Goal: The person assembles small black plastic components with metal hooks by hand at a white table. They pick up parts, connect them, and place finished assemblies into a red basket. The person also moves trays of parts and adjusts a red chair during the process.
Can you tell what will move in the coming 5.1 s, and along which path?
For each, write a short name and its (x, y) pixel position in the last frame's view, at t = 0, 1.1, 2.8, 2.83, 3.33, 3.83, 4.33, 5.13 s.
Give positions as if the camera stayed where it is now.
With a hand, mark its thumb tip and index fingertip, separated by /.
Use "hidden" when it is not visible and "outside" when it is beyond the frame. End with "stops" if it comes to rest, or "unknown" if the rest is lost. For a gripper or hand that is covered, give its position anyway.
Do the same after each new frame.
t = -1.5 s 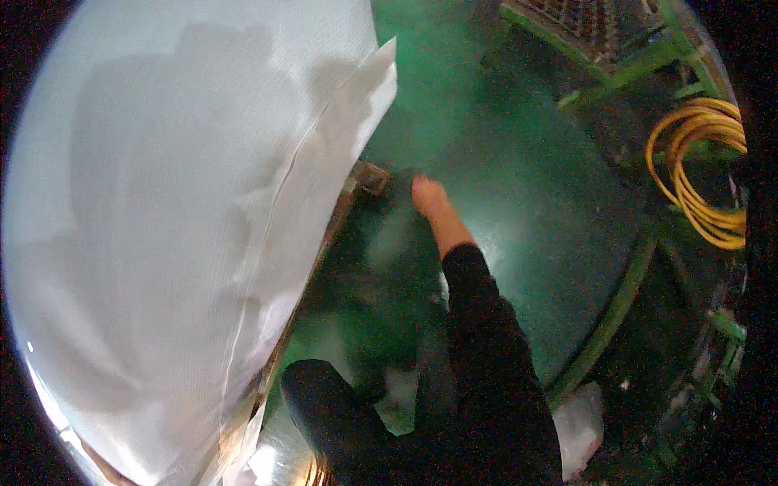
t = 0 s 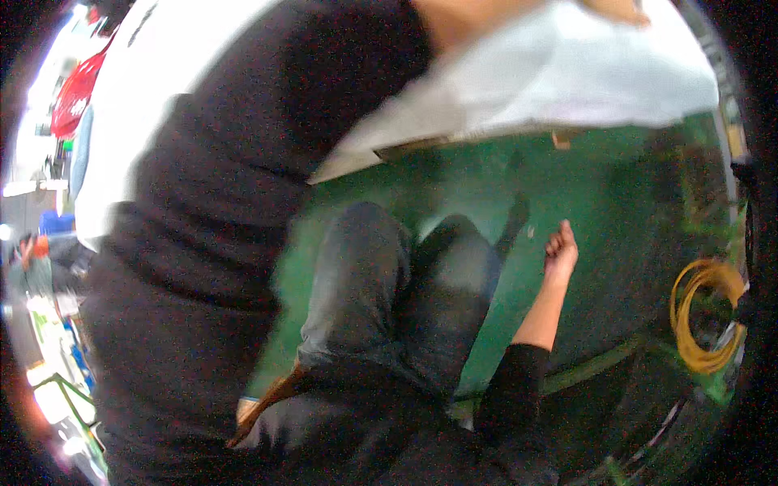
gray pad with metal hooks: hidden (96, 155) (74, 273) (74, 274) (60, 182) (115, 122) (110, 142) (89, 157)
pile of small black plastic parts: hidden (130, 36) (91, 175) (89, 181) hidden hidden hidden hidden
left hand: (637, 22)/(628, 5) (109, 268)/(116, 258) (81, 288)/(93, 287) (81, 292)/(93, 293) (63, 215)/(81, 209) (108, 334)/(115, 330) (145, 392)/(150, 391) (87, 300)/(92, 300)
right hand: (566, 228)/(561, 229) (144, 16)/(154, 16) (93, 169)/(95, 154) (89, 175)/(91, 160) (106, 84)/(120, 63) (129, 169)/(124, 117) (124, 189)/(118, 142) (88, 213)/(93, 194)

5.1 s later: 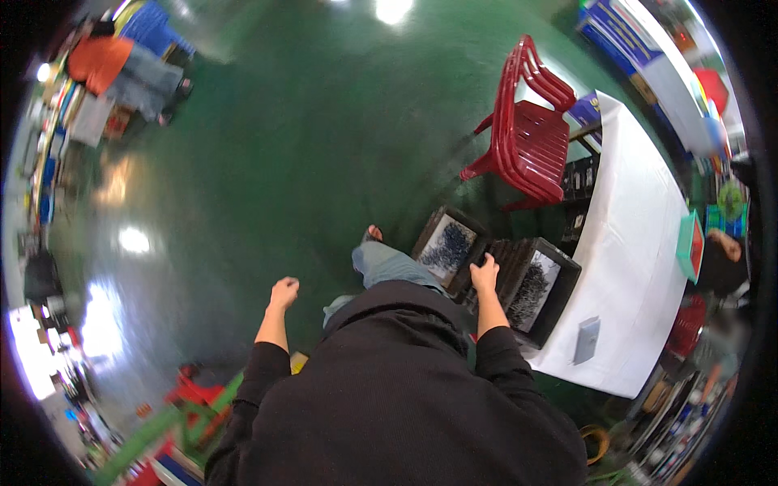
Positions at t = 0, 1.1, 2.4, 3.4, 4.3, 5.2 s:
stack of red plastic chairs: (526, 134) (505, 129) (504, 73) (504, 73) (516, 77) (536, 163)
left hand: (296, 284)/(297, 283) (509, 58)/(511, 55) outside/(505, 0) (500, 14)/(494, 18) (530, 9)/(527, 14) (574, 83)/(562, 83)
right hand: (471, 265)/(488, 254) (501, 182)/(501, 194) (527, 194)/(522, 196) (526, 193)/(527, 193) (545, 108)/(530, 135) (541, 199)/(539, 205)

